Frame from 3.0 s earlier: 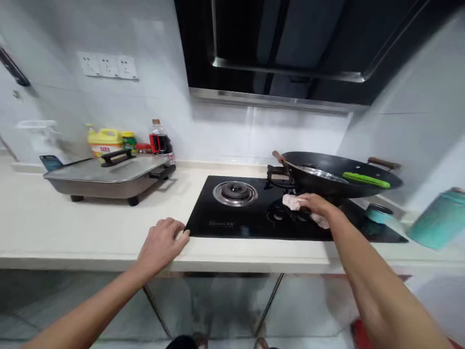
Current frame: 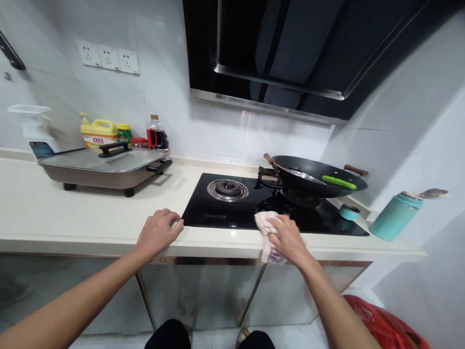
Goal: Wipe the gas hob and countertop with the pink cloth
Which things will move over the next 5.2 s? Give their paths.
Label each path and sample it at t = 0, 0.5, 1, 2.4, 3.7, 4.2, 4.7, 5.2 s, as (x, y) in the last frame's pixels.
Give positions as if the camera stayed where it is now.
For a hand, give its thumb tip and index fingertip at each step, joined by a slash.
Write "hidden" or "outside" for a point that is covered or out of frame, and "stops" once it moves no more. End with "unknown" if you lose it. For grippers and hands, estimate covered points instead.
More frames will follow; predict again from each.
pink cloth: (269, 235) (261, 196) (254, 205) (312, 291) (212, 241) (299, 242) (333, 244) (235, 242)
left hand: (180, 221)/(179, 225) (179, 222)/(178, 227) (180, 222)/(178, 226) (179, 222)/(179, 225) (177, 212)/(175, 222) (181, 215)/(178, 223) stops
right hand: (272, 234)/(266, 222) (259, 187)/(258, 181) (240, 195)/(244, 190) (317, 271)/(315, 263) (208, 261)/(200, 237) (299, 261)/(300, 237) (334, 261)/(334, 236) (242, 269)/(235, 237)

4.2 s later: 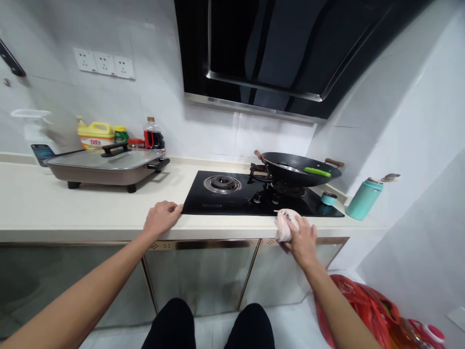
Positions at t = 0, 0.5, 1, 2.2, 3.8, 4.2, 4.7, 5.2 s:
pink cloth: (286, 225) (315, 224) (231, 225) (243, 205) hidden (205, 179) (212, 208) (240, 197)
left hand: (182, 205)/(179, 213) (184, 204)/(181, 212) (183, 204)/(180, 213) (243, 201)/(245, 196) unknown
right hand: (287, 241)/(287, 221) (316, 238)/(315, 218) (238, 247)/(230, 221) (282, 211)/(284, 208) stops

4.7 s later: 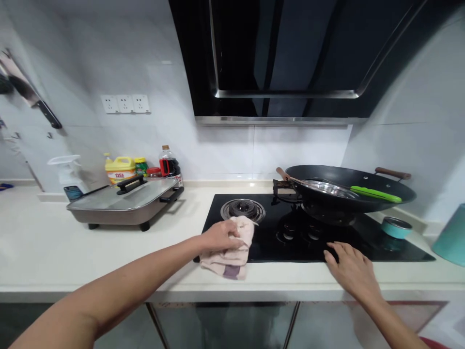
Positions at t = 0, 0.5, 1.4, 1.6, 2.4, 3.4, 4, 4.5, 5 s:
pink cloth: (232, 248) (266, 227) (259, 241) (238, 247) (205, 268) (264, 252) (234, 276) (108, 276) (146, 291)
left hand: (242, 246)/(240, 238) (270, 205)/(269, 201) (279, 236)/(275, 221) (257, 240)/(257, 223) (224, 263)/(227, 245) (288, 246)/(281, 230) (252, 283)/(252, 255) (111, 265)/(109, 255) (126, 327)/(146, 269)

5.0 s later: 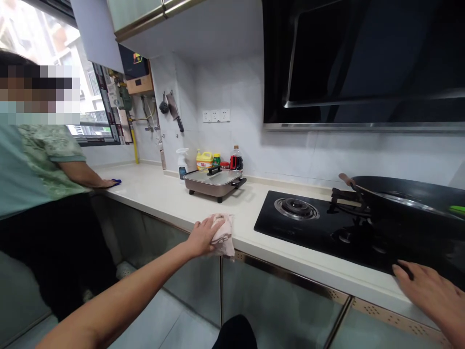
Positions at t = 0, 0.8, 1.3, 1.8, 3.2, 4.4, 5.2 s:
pink cloth: (222, 235) (266, 250) (345, 280) (310, 263) outside (278, 246) (290, 246)
left hand: (211, 250)/(223, 222) (258, 261)/(263, 239) (358, 289)/(364, 268) (257, 223)/(257, 222) stops

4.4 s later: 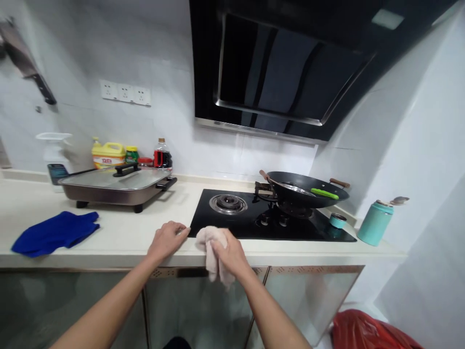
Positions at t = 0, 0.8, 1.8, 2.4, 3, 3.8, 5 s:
pink cloth: (214, 252) (225, 247) (241, 226) (260, 245) (277, 244) (298, 253) (227, 255)
right hand: (215, 239)/(214, 230) (212, 239)/(218, 224) (224, 215)/(230, 214) (258, 234)/(261, 232) (274, 240)/(278, 228) (302, 268)/(300, 243) (233, 257)/(226, 246)

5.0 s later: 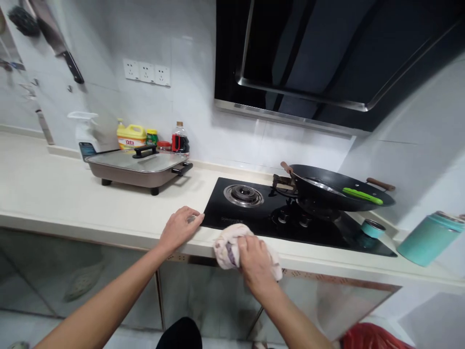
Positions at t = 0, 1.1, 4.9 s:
pink cloth: (238, 248) (276, 255) (215, 200)
left hand: (201, 215)/(200, 218) (285, 264)/(286, 253) (224, 198)/(220, 189)
right hand: (245, 251)/(238, 239) (298, 239)/(297, 237) unknown

